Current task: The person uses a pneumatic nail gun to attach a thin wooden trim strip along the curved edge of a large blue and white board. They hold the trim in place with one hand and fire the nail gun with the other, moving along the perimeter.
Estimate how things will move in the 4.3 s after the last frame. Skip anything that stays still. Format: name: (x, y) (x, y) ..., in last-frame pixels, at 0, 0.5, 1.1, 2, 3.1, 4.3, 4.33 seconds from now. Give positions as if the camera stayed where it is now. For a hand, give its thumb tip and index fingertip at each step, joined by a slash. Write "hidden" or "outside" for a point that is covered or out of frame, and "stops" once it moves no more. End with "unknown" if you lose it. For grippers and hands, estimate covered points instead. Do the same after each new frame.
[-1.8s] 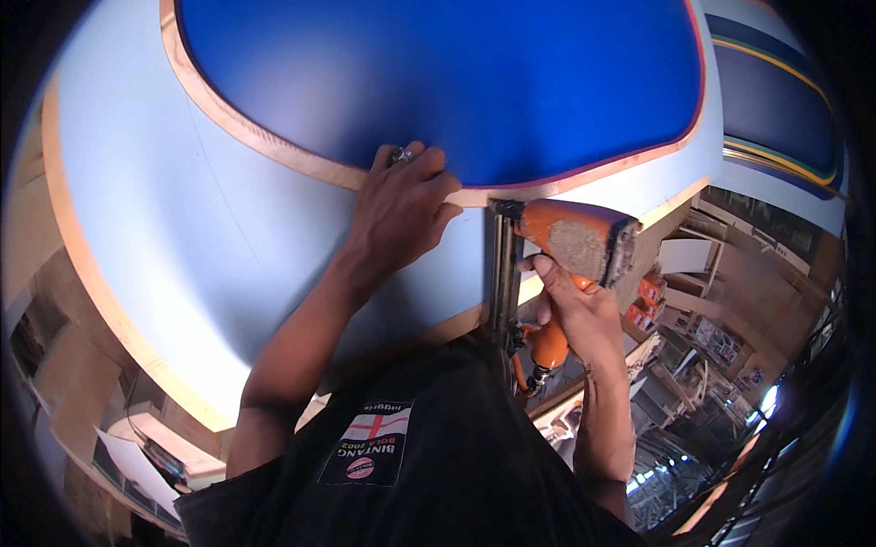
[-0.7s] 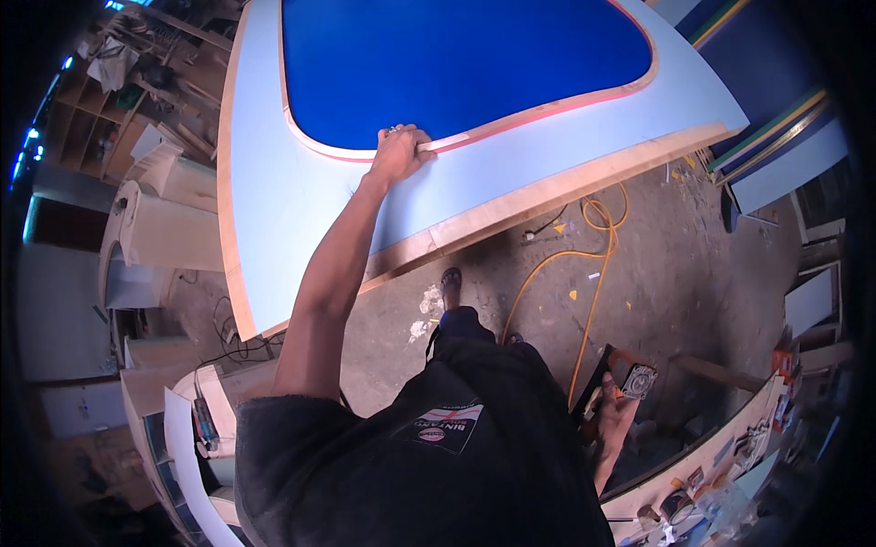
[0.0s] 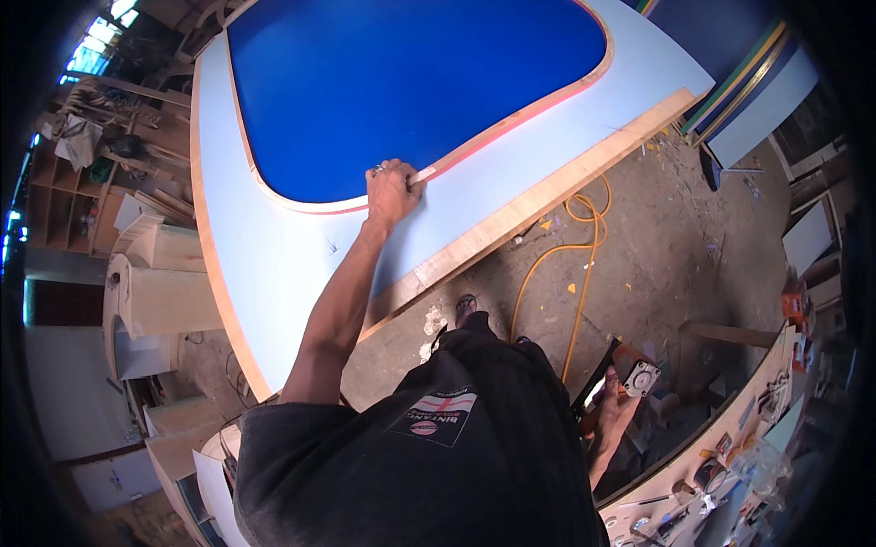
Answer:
orange pneumatic nail gun: (616, 386) (608, 381) (613, 392) (764, 361) (468, 348) (269, 527) (274, 534)
yellow air hose: (589, 273) (589, 273) (589, 273) (594, 360) (275, 415) (265, 374) (260, 367)
left hand: (420, 183)/(413, 180) (439, 172)/(428, 173) (401, 175)/(398, 155) (543, 359)/(545, 348) (241, 441)/(240, 433) (235, 336)/(253, 333) (229, 332)/(247, 330)
right hand: (614, 369)/(622, 364) (599, 365)/(607, 364) (614, 380)/(616, 386) (796, 363)/(790, 322) (474, 428)/(478, 272) (243, 530)/(275, 546) (247, 540)/outside

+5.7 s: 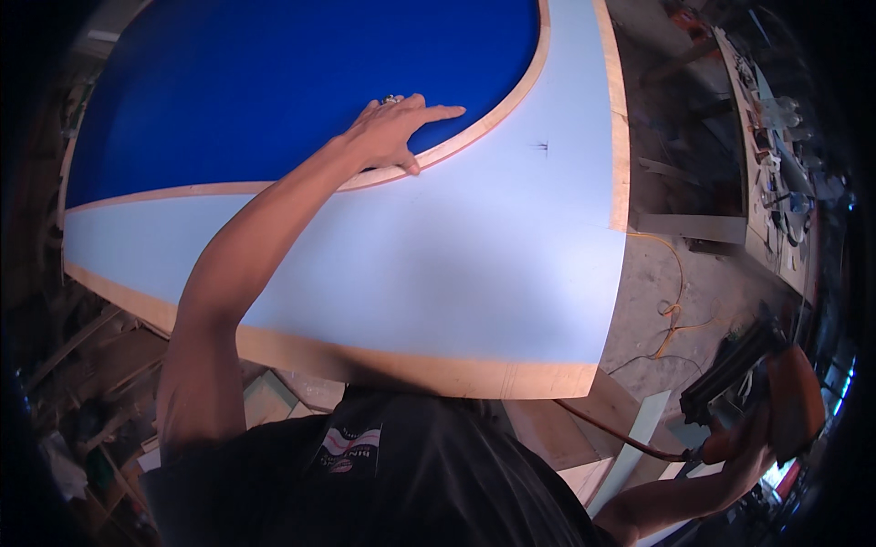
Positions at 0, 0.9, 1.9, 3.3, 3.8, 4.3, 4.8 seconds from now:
orange pneumatic nail gun: (760, 403) (592, 89) (591, 97) (558, 123) (556, 125) (558, 128) (556, 135)
left hand: (415, 168)/(451, 121) (425, 182)/(483, 142) (429, 183)/(484, 144) (433, 182)/(486, 141) stops
right hand: (763, 411)/(763, 410) (582, 92)/(583, 86) (579, 94)/(585, 97) (547, 126)/(553, 131) (543, 130)/(548, 131) (545, 130)/(551, 141) (543, 135)/(551, 145)

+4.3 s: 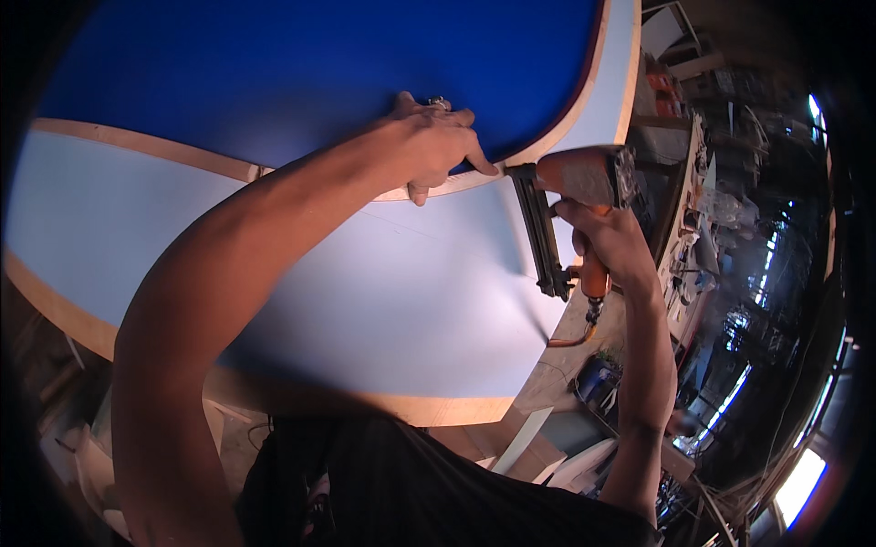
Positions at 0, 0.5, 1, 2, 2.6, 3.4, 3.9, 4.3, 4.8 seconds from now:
orange pneumatic nail gun: (575, 202) (569, 207) (556, 262) (508, 230) (511, 237) (501, 482) (468, 474) (471, 474) (472, 485)
left hand: (412, 198)/(486, 171) (406, 195)/(486, 166) (421, 196)/(472, 116) (421, 199)/(459, 123) (422, 199)/(458, 122) (412, 170)/(448, 100) (375, 144)/(381, 118) (351, 123)/(354, 106) (340, 68)/(338, 44)
right hand: (564, 201)/(558, 208) (559, 204)/(556, 211) (541, 261)/(540, 267) (489, 225)/(491, 238) (488, 228)/(486, 238) (510, 478)/(517, 463) (477, 473)/(480, 462) (480, 471)/(475, 465) (487, 483)/(489, 468)

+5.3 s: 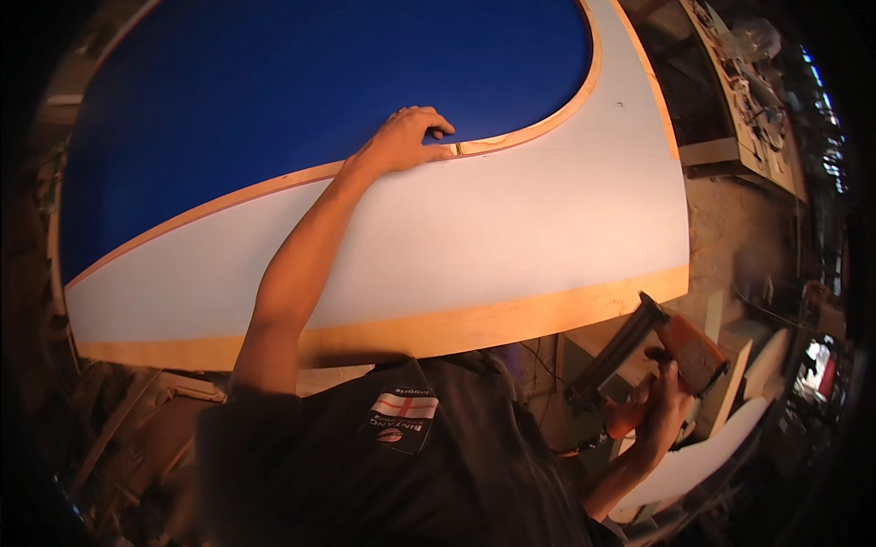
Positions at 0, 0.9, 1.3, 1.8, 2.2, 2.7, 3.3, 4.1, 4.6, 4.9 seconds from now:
orange pneumatic nail gun: (654, 366) (561, 154) (567, 152) (566, 147) (564, 161) (561, 164) (575, 178) (529, 164) stops
left hand: (447, 149)/(448, 129) (468, 163)/(465, 152) (507, 157)/(501, 148) (506, 156)/(498, 150) (497, 166)/(493, 159) (495, 166)/(488, 160) (487, 170)/(476, 138) (460, 170)/(456, 160) (461, 164)/(460, 156) (461, 162)/(460, 155)
right hand: (672, 363)/(665, 346) (545, 144)/(556, 160) (556, 148)/(562, 153) (554, 136)/(562, 153) (552, 158)/(559, 167) (549, 161)/(552, 182) (563, 173)/(564, 177) (513, 166)/(520, 180) (521, 174)/(523, 188) (520, 170)/(520, 186)

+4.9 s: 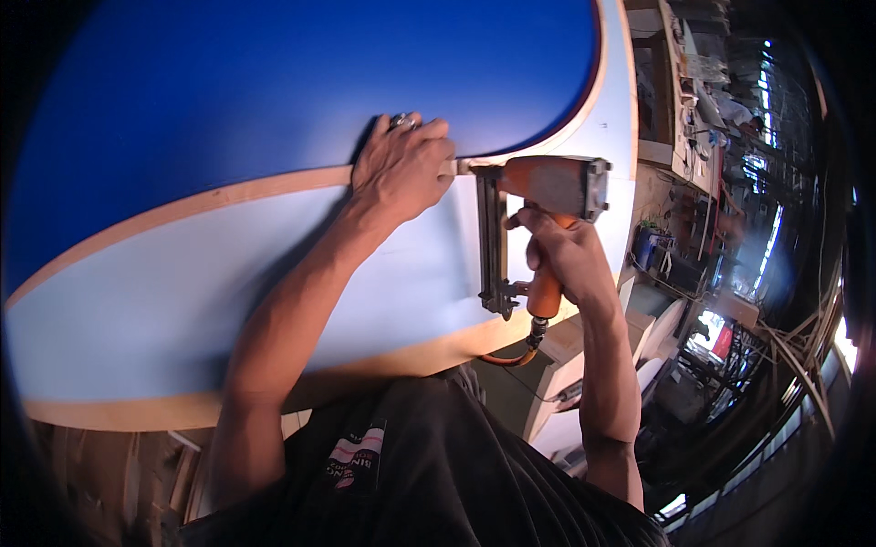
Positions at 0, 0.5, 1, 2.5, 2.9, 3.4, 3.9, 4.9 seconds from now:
orange pneumatic nail gun: (541, 212) (562, 358) (547, 408) (454, 413) (390, 247) (393, 235) (402, 248) (432, 416)
left hand: (441, 172)/(440, 162) (434, 159)/(434, 141) (95, 287)/(61, 289) (282, 188)/(276, 157) (291, 183)/(285, 168) (283, 207)/(278, 188) (285, 207)/(282, 186) (279, 176)/(277, 164)
right hand: (527, 215)/(519, 225) (567, 349)/(563, 340) (555, 401)/(553, 387) (462, 414)/(471, 398) (366, 240)/(389, 234) (373, 237)/(387, 224) (381, 252)/(391, 247) (431, 407)/(432, 396)

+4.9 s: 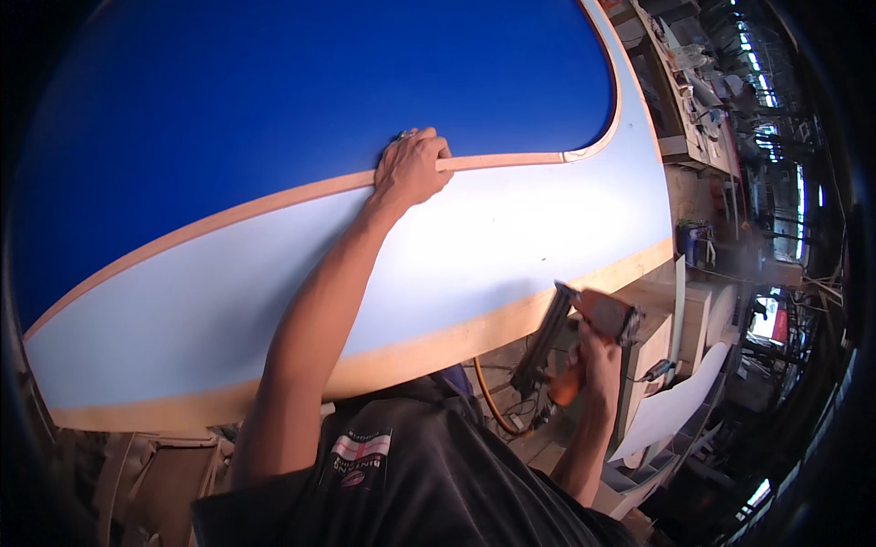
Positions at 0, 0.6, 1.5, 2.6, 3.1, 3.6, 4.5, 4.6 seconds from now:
orange pneumatic nail gun: (582, 338) (563, 397) (510, 408) (518, 414) (513, 416) (512, 417) (444, 233) (423, 196)
left hand: (445, 169)/(442, 161) (286, 261)/(273, 237) (414, 34)/(420, 4) (353, 154)/(344, 144) (320, 164)/(313, 149) (318, 167)/(308, 154) (350, 173)/(340, 164) (352, 174)/(341, 168)
right hand: (582, 325)/(577, 324) (574, 391)/(568, 383) (526, 406)/(522, 390) (531, 412)/(520, 402) (527, 414)/(521, 403) (525, 414)/(519, 402) (434, 225)/(441, 239) (410, 191)/(423, 202)

